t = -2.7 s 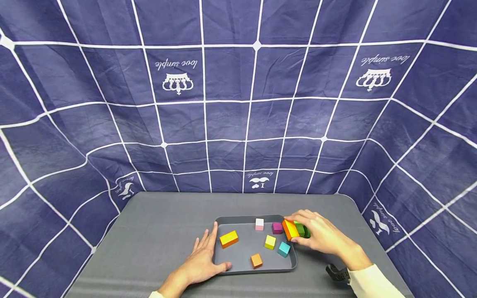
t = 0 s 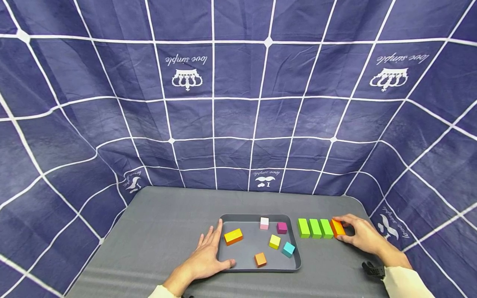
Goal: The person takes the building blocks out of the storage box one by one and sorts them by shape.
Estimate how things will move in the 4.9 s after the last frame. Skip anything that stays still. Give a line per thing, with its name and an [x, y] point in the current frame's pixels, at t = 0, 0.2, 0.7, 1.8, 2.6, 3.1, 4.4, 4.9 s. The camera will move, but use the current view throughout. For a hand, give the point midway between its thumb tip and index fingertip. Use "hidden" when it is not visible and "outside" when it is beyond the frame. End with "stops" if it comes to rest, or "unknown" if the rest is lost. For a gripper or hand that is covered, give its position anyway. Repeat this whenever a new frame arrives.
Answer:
long orange rectangular block: [233, 237] [233, 237] [233, 237] [233, 237] [233, 237] [233, 237] [238, 241] [245, 236]
right hand: [335, 232] [335, 232] [331, 228] [276, 229] [240, 239] [227, 244] [233, 246] [239, 241]

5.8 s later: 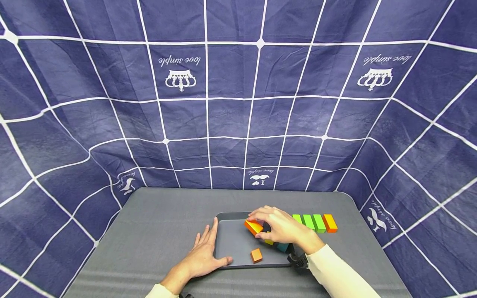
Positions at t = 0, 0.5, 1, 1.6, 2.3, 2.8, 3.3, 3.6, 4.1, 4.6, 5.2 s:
long orange rectangular block: [254, 228] [262, 224] [273, 219] [290, 215] [312, 212] [325, 212] [336, 214] [341, 217] [342, 222] stops
right hand: [249, 232] [258, 227] [270, 222] [287, 217] [310, 214] [322, 215] [334, 217] [338, 221] [339, 225] stops

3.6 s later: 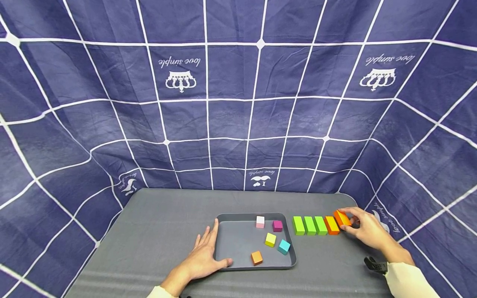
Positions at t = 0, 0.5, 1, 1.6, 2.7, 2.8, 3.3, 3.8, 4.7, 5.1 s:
right hand: [340, 223] [341, 228] [340, 229] [340, 229] [327, 228] [321, 229] [292, 239] [271, 243] [266, 250] [266, 250]

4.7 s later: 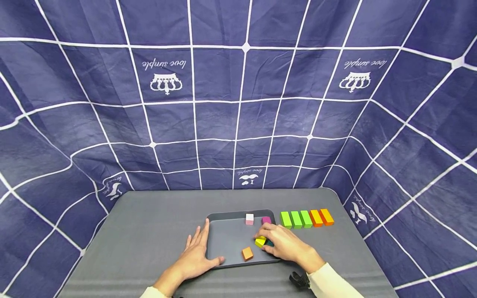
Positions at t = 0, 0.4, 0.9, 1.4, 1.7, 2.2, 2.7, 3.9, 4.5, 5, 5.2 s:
small yellow cube: [260, 241] [260, 241] [259, 239] [264, 236] [269, 234] [276, 230] [287, 230] [290, 239] stops
right hand: [256, 246] [256, 246] [255, 246] [260, 240] [265, 238] [274, 234] [285, 234] [290, 242] [290, 241] [283, 237] [277, 237]

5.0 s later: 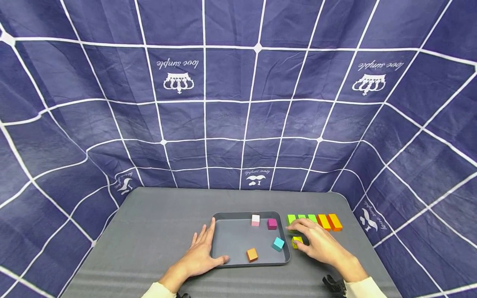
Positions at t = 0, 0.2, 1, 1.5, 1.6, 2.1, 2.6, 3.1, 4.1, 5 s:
small teal cube: [278, 244] [278, 244] [278, 244] [278, 244] [278, 244] [277, 243] [280, 240] [286, 235] [306, 228] [311, 238]
right hand: [290, 239] [283, 240] [272, 250] [274, 250] [274, 250] [274, 249] [276, 244] [283, 240] [305, 231] [309, 242]

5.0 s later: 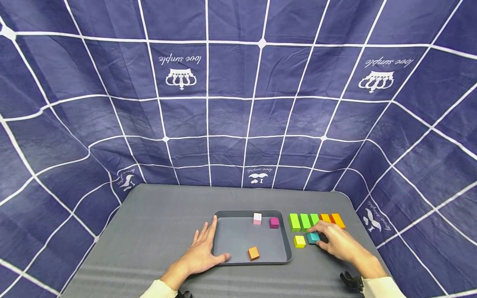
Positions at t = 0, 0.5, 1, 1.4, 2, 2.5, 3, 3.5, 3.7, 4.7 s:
right hand: [311, 242] [309, 246] [309, 244] [307, 239] [289, 238] [271, 241] [259, 249] [249, 256] stops

